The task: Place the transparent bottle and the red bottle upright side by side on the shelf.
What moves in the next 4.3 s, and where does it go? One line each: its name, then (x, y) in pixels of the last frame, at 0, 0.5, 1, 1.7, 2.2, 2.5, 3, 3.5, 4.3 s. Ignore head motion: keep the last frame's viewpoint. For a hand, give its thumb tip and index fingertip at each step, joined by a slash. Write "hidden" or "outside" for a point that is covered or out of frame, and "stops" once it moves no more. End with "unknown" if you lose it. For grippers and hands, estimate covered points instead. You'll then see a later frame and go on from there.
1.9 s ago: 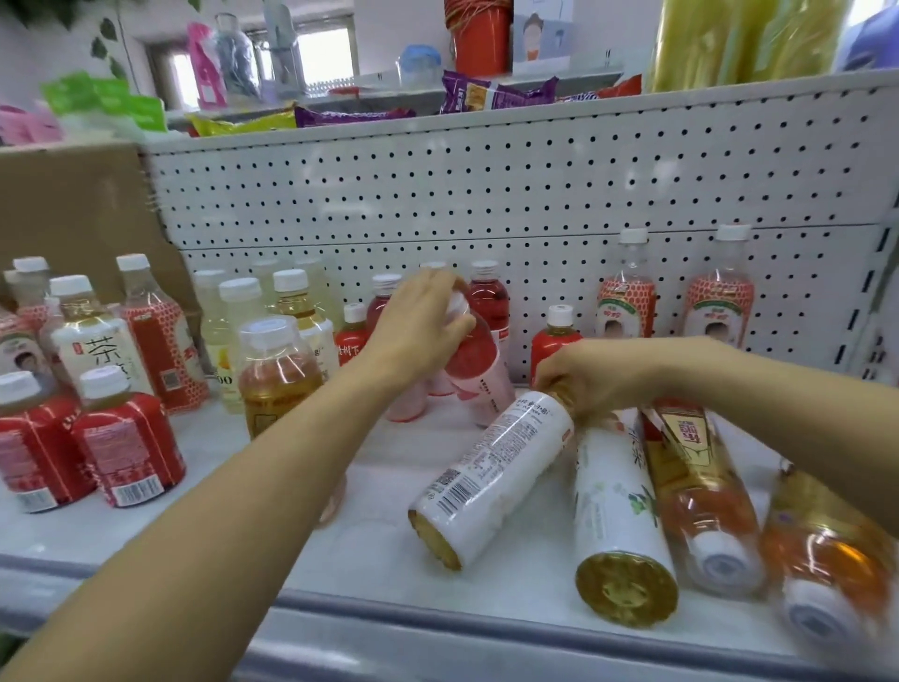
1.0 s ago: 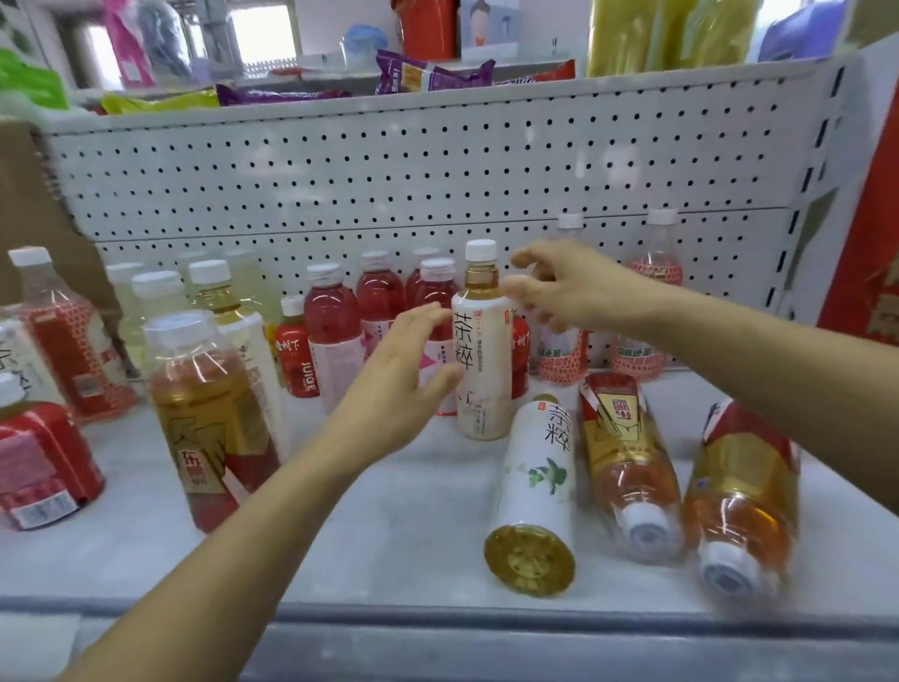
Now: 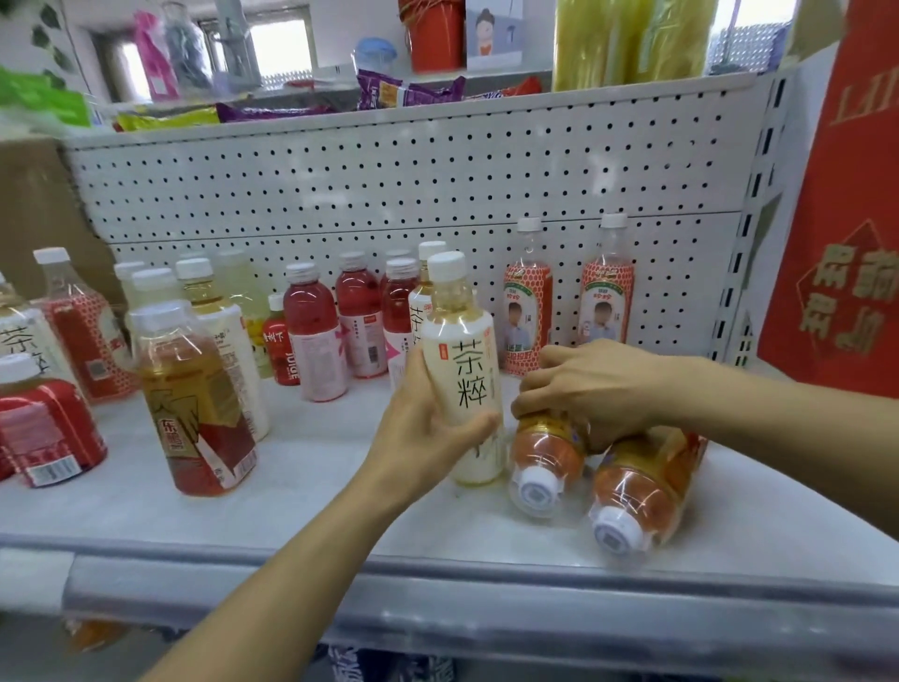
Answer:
white-label tea bottle with green leaf print: (462, 373) (475, 359) (469, 351) (469, 351) (469, 351) (469, 351) (469, 351) (469, 351) hidden
gold energy drink bottle: (548, 443) (555, 352) (561, 343) (561, 365) (568, 401) (508, 407) (116, 619) outside outside
gold energy drink bottle: (645, 482) (645, 482) (647, 477) (708, 394) (679, 413) (612, 436) outside outside outside
left hand: (496, 417)/(457, 355) (505, 397)/(464, 341) (588, 395)/(548, 309) (608, 362)/(542, 327) (620, 416)/(563, 350) (542, 420)/(492, 340) outside/(86, 521) outside outside
right hand: (555, 415)/(520, 405) (530, 367)/(543, 358) (702, 504)/(606, 431) (678, 389)/(688, 350) (640, 432)/(665, 378) (585, 438)/(615, 392) outside/(268, 576) outside outside

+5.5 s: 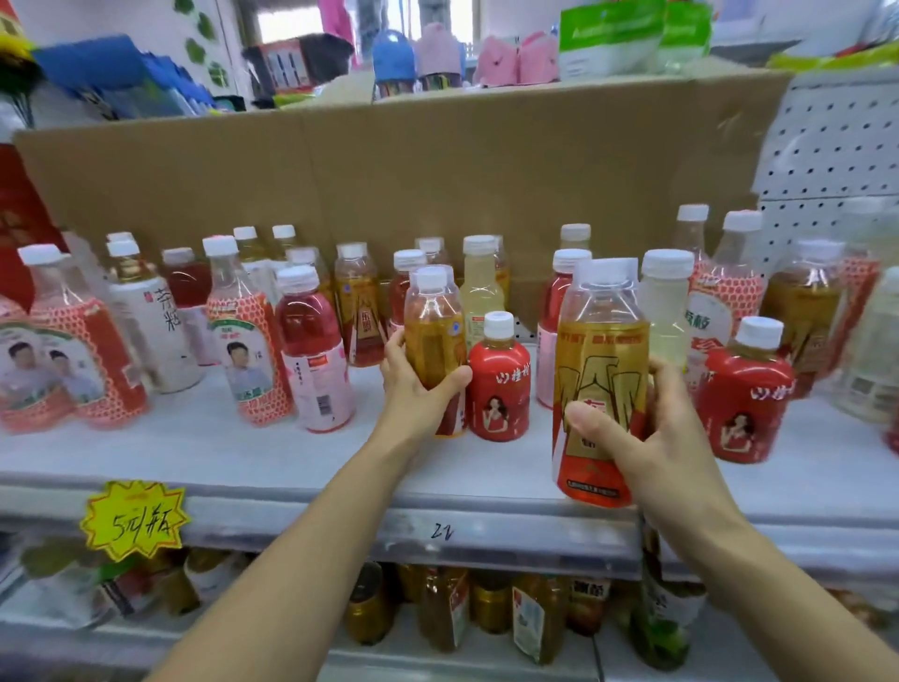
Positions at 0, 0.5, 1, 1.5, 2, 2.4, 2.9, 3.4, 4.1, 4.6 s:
gold energy drink bottle: (435, 352) (449, 282) (449, 282) (449, 282) (449, 282) (449, 282) (449, 282) (449, 282) (449, 282) hidden
gold energy drink bottle: (600, 382) (549, 392) (444, 387) (423, 362) (430, 343) stops
pink drink bottle with pale pink label: (313, 352) (313, 352) (313, 352) (313, 352) (313, 353) (294, 366) (257, 374) (280, 376) (645, 516) outside
pink drink bottle with pale pink label: (405, 295) (405, 295) (373, 339) (362, 340) (353, 339) (350, 342) (323, 368) (355, 365) (821, 515) outside
left hand: (482, 362)/(413, 318) (409, 247)/(378, 221) (394, 284)/(402, 257) (376, 286)/(387, 254) (325, 296)/(297, 258) (291, 297)/(290, 272) (270, 348)/(228, 287) (305, 391)/(267, 320) (728, 545)/(634, 436) outside
right hand: (577, 410)/(611, 348) (519, 425)/(552, 370) (402, 411)/(456, 366) (390, 383)/(448, 330) (343, 280)/(360, 219) (325, 285)/(336, 258) (291, 354)/(341, 277) (313, 392)/(363, 337) (777, 565)/(840, 475) outside

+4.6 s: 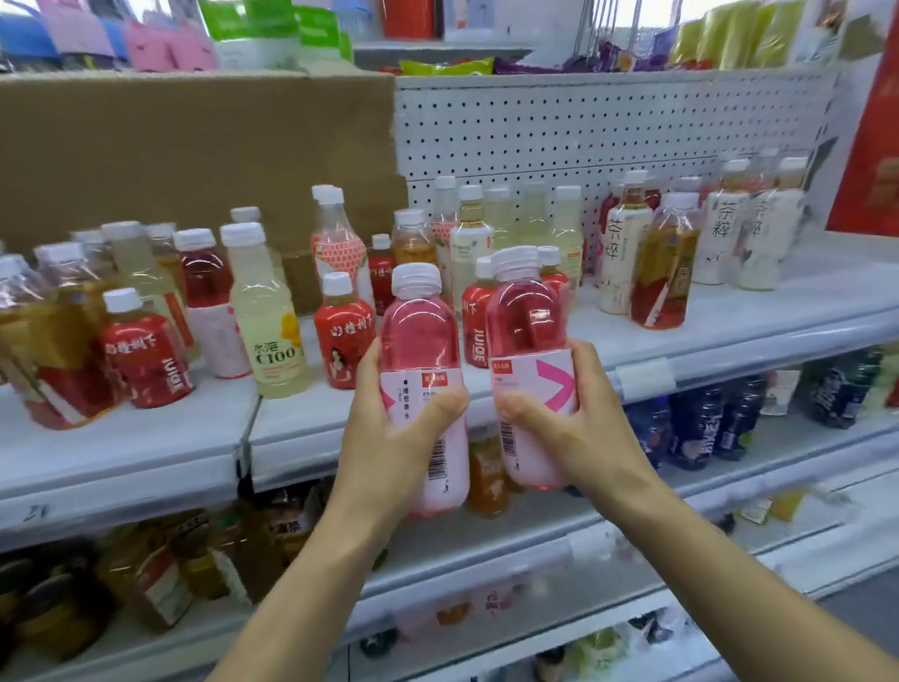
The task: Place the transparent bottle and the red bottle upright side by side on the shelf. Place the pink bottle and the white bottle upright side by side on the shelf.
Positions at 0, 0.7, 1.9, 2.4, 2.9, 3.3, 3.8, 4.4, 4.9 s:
white-label tea bottle: (721, 228) (721, 228) (721, 228) (721, 228) (734, 225) (779, 235) (772, 241) (773, 300) (641, 445)
white-label tea bottle with green leaf print: (771, 229) (771, 229) (771, 229) (769, 227) (792, 231) (815, 235) (823, 235) (815, 282) (696, 383)
pink drink bottle with pale pink label: (423, 389) (689, 271) (698, 242) (674, 242) stops
pink drink bottle with pale pink label: (532, 368) (768, 243) (706, 224) stops
left hand: (463, 388)/(412, 331) (734, 274)/(678, 234) (733, 248)/(686, 222) (791, 202)/(765, 150) (763, 174)/(738, 173) (822, 174)/(776, 178) (813, 240)/(771, 222) (826, 286)/(764, 282) (685, 425)/(628, 415)
right hand: (499, 397)/(535, 343) (750, 259)/(770, 233) (758, 247)/(758, 242) (763, 227)/(783, 199) (788, 225)/(799, 203) (813, 240)/(823, 212) (827, 242)/(829, 215) (829, 288)/(824, 265) (713, 409)/(702, 362)

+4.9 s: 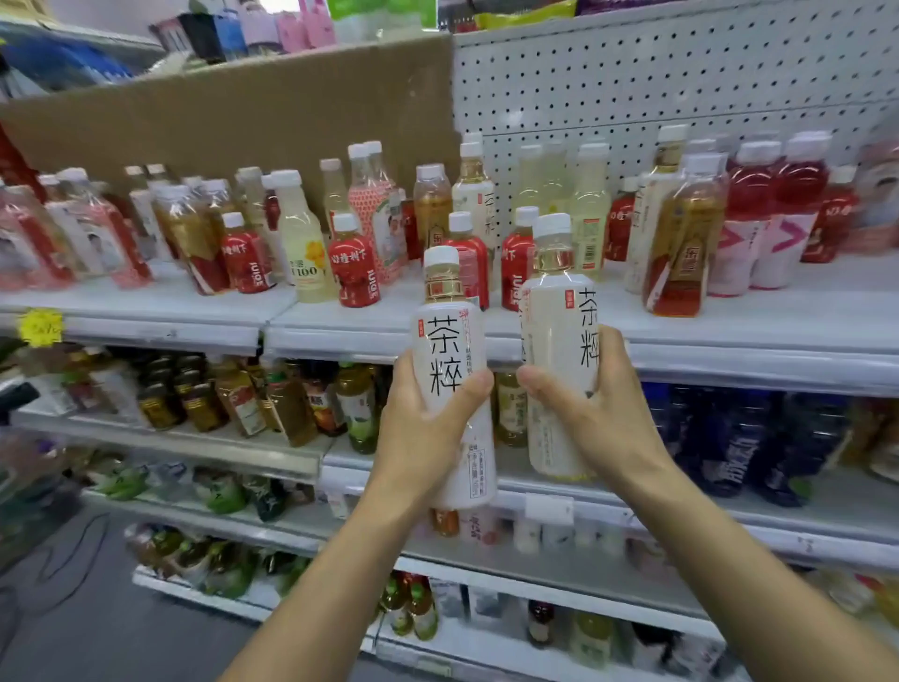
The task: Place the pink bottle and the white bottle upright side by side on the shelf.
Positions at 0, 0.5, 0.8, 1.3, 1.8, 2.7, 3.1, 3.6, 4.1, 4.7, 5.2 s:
white-label tea bottle: (452, 380) (214, 356) (124, 306) (23, 264) (65, 233) (34, 184) stops
white-label tea bottle with green leaf print: (560, 352) (309, 320) (213, 272) (133, 254) (96, 241) (59, 248) (112, 236) stops
red-dotted lychee soda bottle with portrait label: (28, 239) (28, 239) (28, 239) (28, 239) (28, 239) (28, 239) (28, 239) (28, 239) (32, 236) outside (50, 282)
red-dotted lychee soda bottle with portrait label: (105, 232) (105, 232) (105, 232) (105, 232) (105, 232) (105, 232) (109, 229) (110, 231) (89, 237) (39, 231) (87, 282)
left hand: (487, 373)/(454, 354) (236, 340)/(219, 333) (143, 294)/(139, 292) (43, 256)/(40, 253) (83, 236)/(70, 220) (28, 231)/(28, 204) (84, 216)/(84, 192) (83, 221)/(66, 188) (54, 253)/(42, 235) (8, 245)/(10, 224) (65, 300)/(79, 274)
right hand: (524, 368)/(563, 331) (264, 334)/(301, 303) (170, 283)/(200, 255) (85, 261)/(113, 239) (40, 244)/(72, 228) outside/(34, 228) (88, 243)/(124, 216) (91, 245)/(120, 221) (70, 263)/(99, 240) (26, 255)/(48, 235) (62, 306)/(101, 273)

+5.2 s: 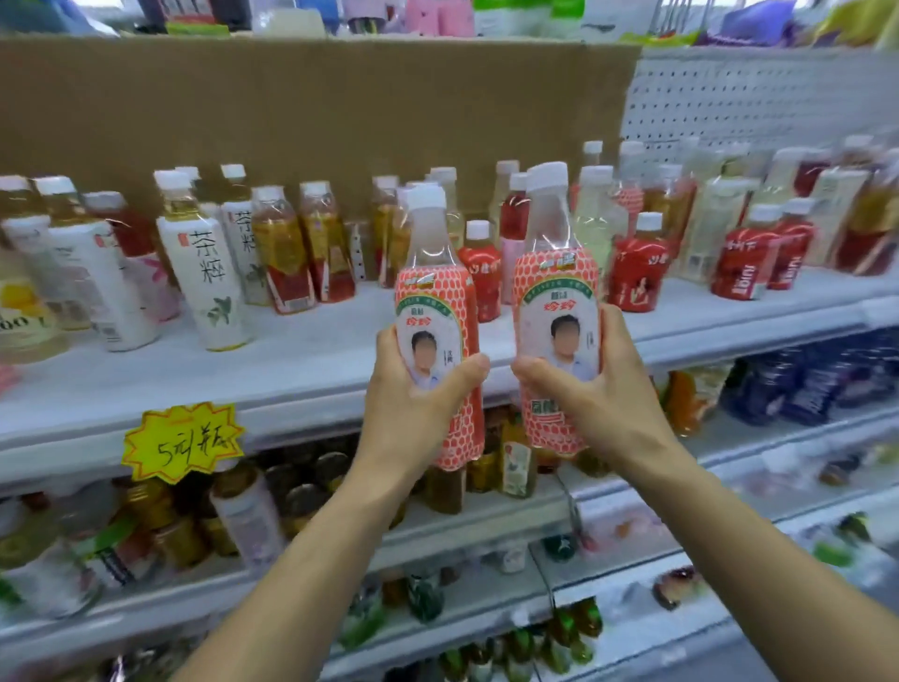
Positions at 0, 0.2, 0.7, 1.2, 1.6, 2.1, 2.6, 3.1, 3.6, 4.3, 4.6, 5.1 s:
red-dotted lychee soda bottle with portrait label: (437, 330) (596, 347) (819, 341) outside outside outside outside outside outside stops
red-dotted lychee soda bottle with portrait label: (556, 314) (725, 333) outside outside outside outside outside outside stops
small red juice bottle: hidden hidden hidden hidden hidden hidden (849, 204) (849, 204) (849, 204) outside outside outside
left hand: (487, 353)/(433, 315) (655, 366)/(586, 333) (874, 359)/(805, 331) outside outside outside outside outside/(880, 175) outside outside outside (884, 230)/(866, 202)
right hand: (514, 360)/(557, 299) (689, 381)/(726, 330) outside outside outside outside outside outside outside/(893, 150) outside outside outside

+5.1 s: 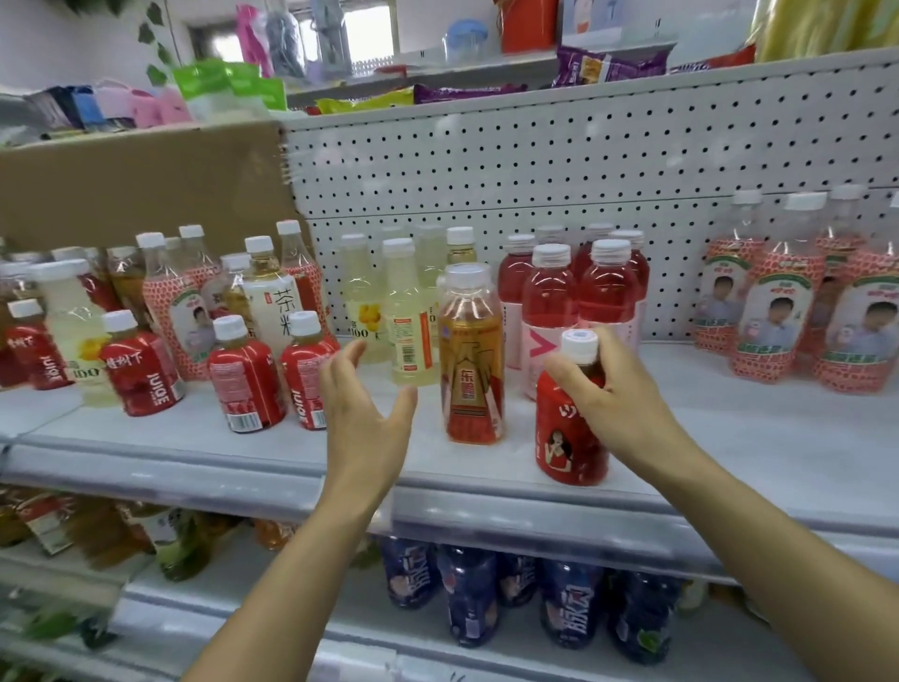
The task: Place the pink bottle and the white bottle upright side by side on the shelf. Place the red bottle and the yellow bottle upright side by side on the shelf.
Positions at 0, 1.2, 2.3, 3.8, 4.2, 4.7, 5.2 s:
small red juice bottle: (573, 412) (515, 411) (494, 395) (466, 361) (466, 351) (466, 351) hidden
small red juice bottle: (310, 373) (353, 360) (387, 370) (385, 357) (407, 345) (387, 351) (387, 351)
gold energy drink bottle: (472, 354) (472, 354) (472, 354) (472, 354) (472, 354) (472, 354) (334, 358)
white-label tea bottle: (459, 253) (459, 253) (459, 253) (539, 347) (536, 345) (526, 348) (445, 356)
left hand: (411, 380)/(364, 335) (420, 296)/(399, 257) (403, 269)/(336, 196) (487, 345)/(473, 279) (482, 360)/(452, 299) (377, 385)/(309, 312) (363, 363)/(311, 322)
right hand: (546, 352)/(555, 342) (505, 351)/(508, 346) (472, 386)/(498, 338) (525, 269)/(537, 261) (500, 322)/(546, 266) (486, 363)/(528, 309) (396, 394)/(440, 346)

